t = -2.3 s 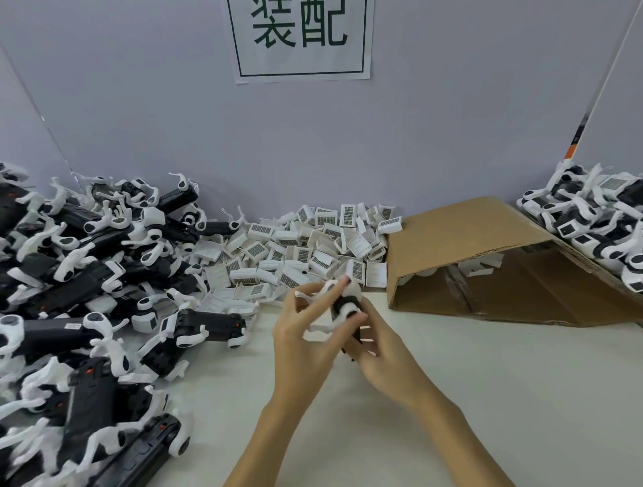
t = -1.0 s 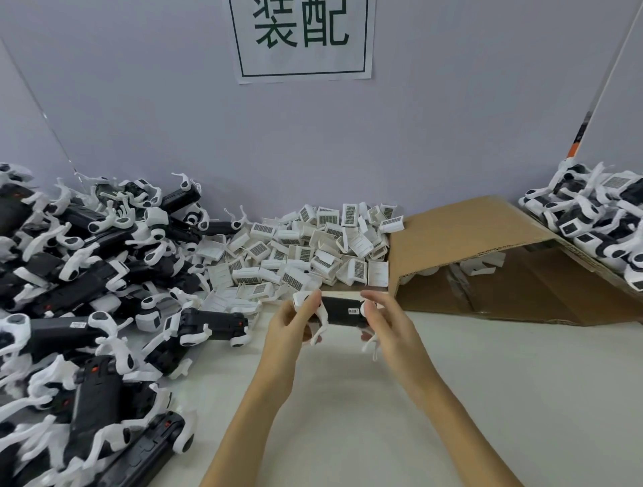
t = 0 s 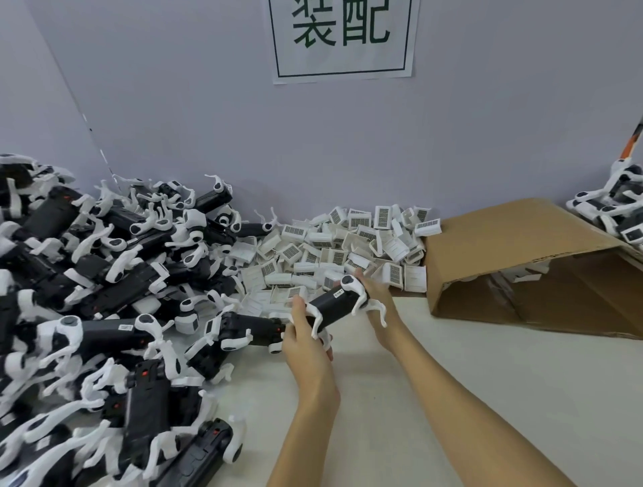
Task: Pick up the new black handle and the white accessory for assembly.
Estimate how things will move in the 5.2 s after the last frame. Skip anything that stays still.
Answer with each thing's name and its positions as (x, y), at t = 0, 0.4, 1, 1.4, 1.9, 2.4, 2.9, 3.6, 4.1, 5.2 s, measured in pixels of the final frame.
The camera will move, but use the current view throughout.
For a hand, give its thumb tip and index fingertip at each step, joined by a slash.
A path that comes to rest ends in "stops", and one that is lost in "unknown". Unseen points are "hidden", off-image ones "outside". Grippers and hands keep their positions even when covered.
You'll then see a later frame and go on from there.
black handle with white legs: (332, 306) (357, 309) (404, 340) (405, 342) (399, 342) (399, 339) (400, 330) (391, 322) (388, 327) hidden
white vented cover: (387, 298) (414, 307) (446, 314) (448, 328) (410, 324) (406, 326) (414, 325) (406, 325) (410, 330) hidden
left hand: (296, 298)/(318, 313) (327, 293)/(340, 315) (385, 312)/(382, 322) (386, 313)/(384, 321) (383, 311)/(379, 309) (386, 310)/(379, 317) (376, 303)/(381, 284) (389, 316)/(380, 308) (397, 327)/(382, 309) (315, 327)/(287, 292)
right hand: (362, 291)/(354, 286) (417, 304)/(414, 294) (439, 312)/(428, 308) (452, 320)/(438, 322) (404, 329)/(398, 308) (385, 343)/(389, 310) (419, 313)/(387, 326) (396, 335)/(397, 306) (390, 348)/(391, 308) (415, 317)/(393, 322)

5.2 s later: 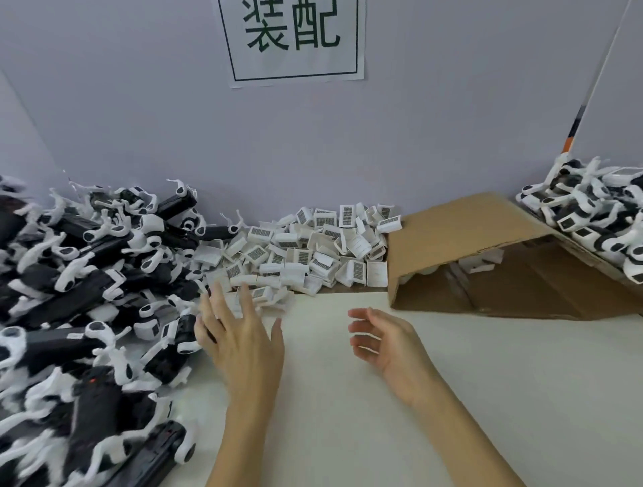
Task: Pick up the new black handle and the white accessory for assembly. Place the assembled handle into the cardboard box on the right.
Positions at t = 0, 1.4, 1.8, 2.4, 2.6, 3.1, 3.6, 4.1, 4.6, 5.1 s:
black handle with white legs: (188, 329) (340, 309) (349, 309) (374, 335) (356, 324) (366, 324) (362, 326) (349, 337) (336, 332) (327, 329)
left hand: (275, 326)/(245, 293) (325, 297)/(324, 306) (332, 306)/(332, 296) (357, 351)/(367, 313) (365, 337)/(330, 278) (349, 315)/(334, 289) (367, 321)/(354, 293) (354, 322)/(341, 304) (308, 292)/(318, 305) (320, 298)/(325, 299)
right hand: (368, 311)/(347, 316) (360, 306)/(351, 323) (372, 304)/(362, 295) (395, 294)/(377, 306) (383, 305)/(370, 311) (363, 313)/(357, 304) (358, 337)/(351, 292) (339, 344)/(336, 303) (355, 308)/(352, 334) (354, 317)/(352, 304)

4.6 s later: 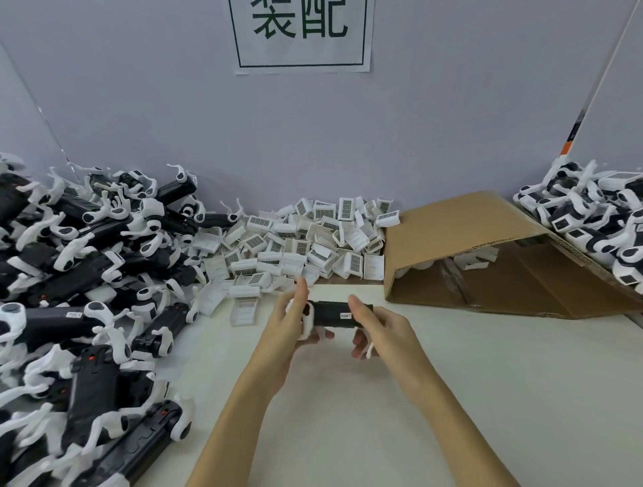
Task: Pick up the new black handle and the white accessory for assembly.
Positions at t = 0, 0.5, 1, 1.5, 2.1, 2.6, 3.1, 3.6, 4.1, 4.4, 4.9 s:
black handle with white legs: (336, 314) (334, 311) (304, 305) (308, 305) (329, 323) (328, 321) (339, 330) (325, 322) (324, 322) (327, 325) (335, 315)
white vented cover: (373, 267) (373, 267) (373, 262) (363, 290) (346, 299) (343, 294) (378, 304) (333, 316) (328, 320) (333, 321) (342, 318)
left hand: (307, 280)/(316, 294) (318, 286)/(323, 288) (276, 286)/(281, 293) (281, 287)/(285, 296) (302, 294)/(311, 304) (301, 290)/(311, 301) (317, 296)/(326, 308) (307, 290)/(316, 303) (310, 291)/(320, 307) (309, 293)/(317, 306) (334, 298)/(325, 294)
right hand: (352, 297)/(348, 323) (350, 306)/(349, 293) (347, 282)/(352, 275) (353, 291)/(356, 282) (365, 288)/(350, 284) (354, 289)/(353, 292) (354, 292)/(356, 296) (331, 316)/(322, 295) (329, 340)/(323, 300) (315, 336)/(317, 297) (335, 322)/(341, 307)

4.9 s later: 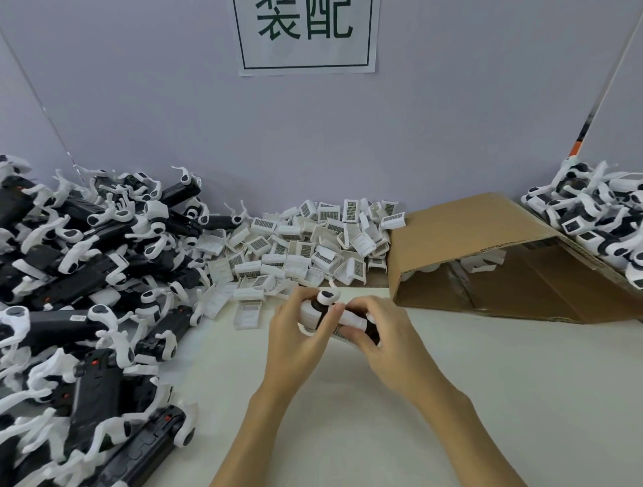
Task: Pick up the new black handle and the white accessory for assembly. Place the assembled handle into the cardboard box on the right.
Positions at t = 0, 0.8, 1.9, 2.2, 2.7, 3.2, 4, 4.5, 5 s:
black handle with white legs: (341, 319) (335, 309) (373, 250) outside hidden hidden hidden hidden hidden
white vented cover: (348, 322) (343, 309) hidden hidden hidden hidden hidden hidden hidden
black handle with white legs: hidden hidden hidden hidden hidden (152, 262) (355, 295) (336, 300) (335, 300)
left hand: (339, 302)/(330, 297) (327, 298)/(321, 291) (255, 287)/(294, 289) (273, 288)/(315, 307) (266, 301)/(253, 286) (195, 281)/(190, 262) (331, 297)/(339, 278) (302, 284)/(337, 295) (312, 287)/(321, 293)
right hand: (340, 326)/(346, 311) (340, 327)/(344, 292) (381, 244)/(381, 259) (426, 237)/(407, 235) (341, 300)/(319, 308) (333, 304)/(314, 313) (395, 270)/(367, 286) (361, 288)/(358, 289) (361, 295)/(355, 288)

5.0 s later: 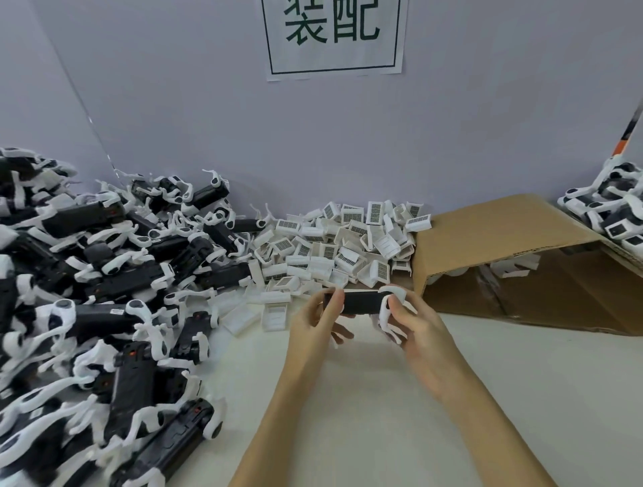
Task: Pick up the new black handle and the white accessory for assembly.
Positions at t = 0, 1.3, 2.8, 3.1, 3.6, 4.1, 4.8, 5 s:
black handle with white legs: (360, 302) (374, 310) (349, 321) (363, 321) (332, 331) (324, 317) (292, 312) (299, 313)
left hand: (337, 289)/(346, 295) (363, 296)/(348, 287) (335, 290)/(331, 311) (352, 299)/(342, 324) (277, 284)/(314, 307) (271, 286)/(306, 295) (242, 302)/(274, 298) (250, 300)/(281, 301)
right hand: (386, 298)/(379, 291) (402, 284)/(381, 290) (367, 309)/(363, 325) (379, 303)/(372, 331) (353, 361)/(351, 312) (339, 338)/(342, 303) (319, 301)/(311, 298) (326, 293)/(333, 295)

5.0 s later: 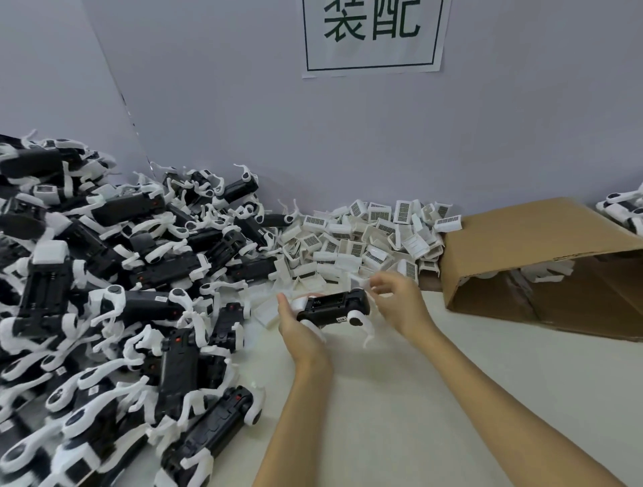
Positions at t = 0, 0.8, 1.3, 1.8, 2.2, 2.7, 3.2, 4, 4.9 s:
black handle with white legs: (331, 308) (387, 330) (375, 328) (366, 326) (369, 325) (392, 313) (383, 314) (391, 313) (404, 310)
white vented cover: (364, 284) (422, 302) (373, 319) (367, 320) (370, 318) (395, 306) (388, 313) (400, 315) hidden
left hand: (284, 294)/(312, 296) (340, 287)/(365, 310) (324, 294)/(355, 307) (325, 301)/(353, 319) (325, 300)/(357, 315) (376, 289)/(360, 284) (371, 301)/(360, 289) (392, 298)/(379, 280) (361, 276)/(390, 290)
right hand: (358, 290)/(365, 293) (418, 293)/(414, 288) (388, 324)/(375, 299) (373, 353)/(369, 310) (384, 346)/(376, 302) (393, 326)/(397, 288) (390, 327)/(396, 282) (389, 334)/(397, 293) (400, 323)/(409, 307)

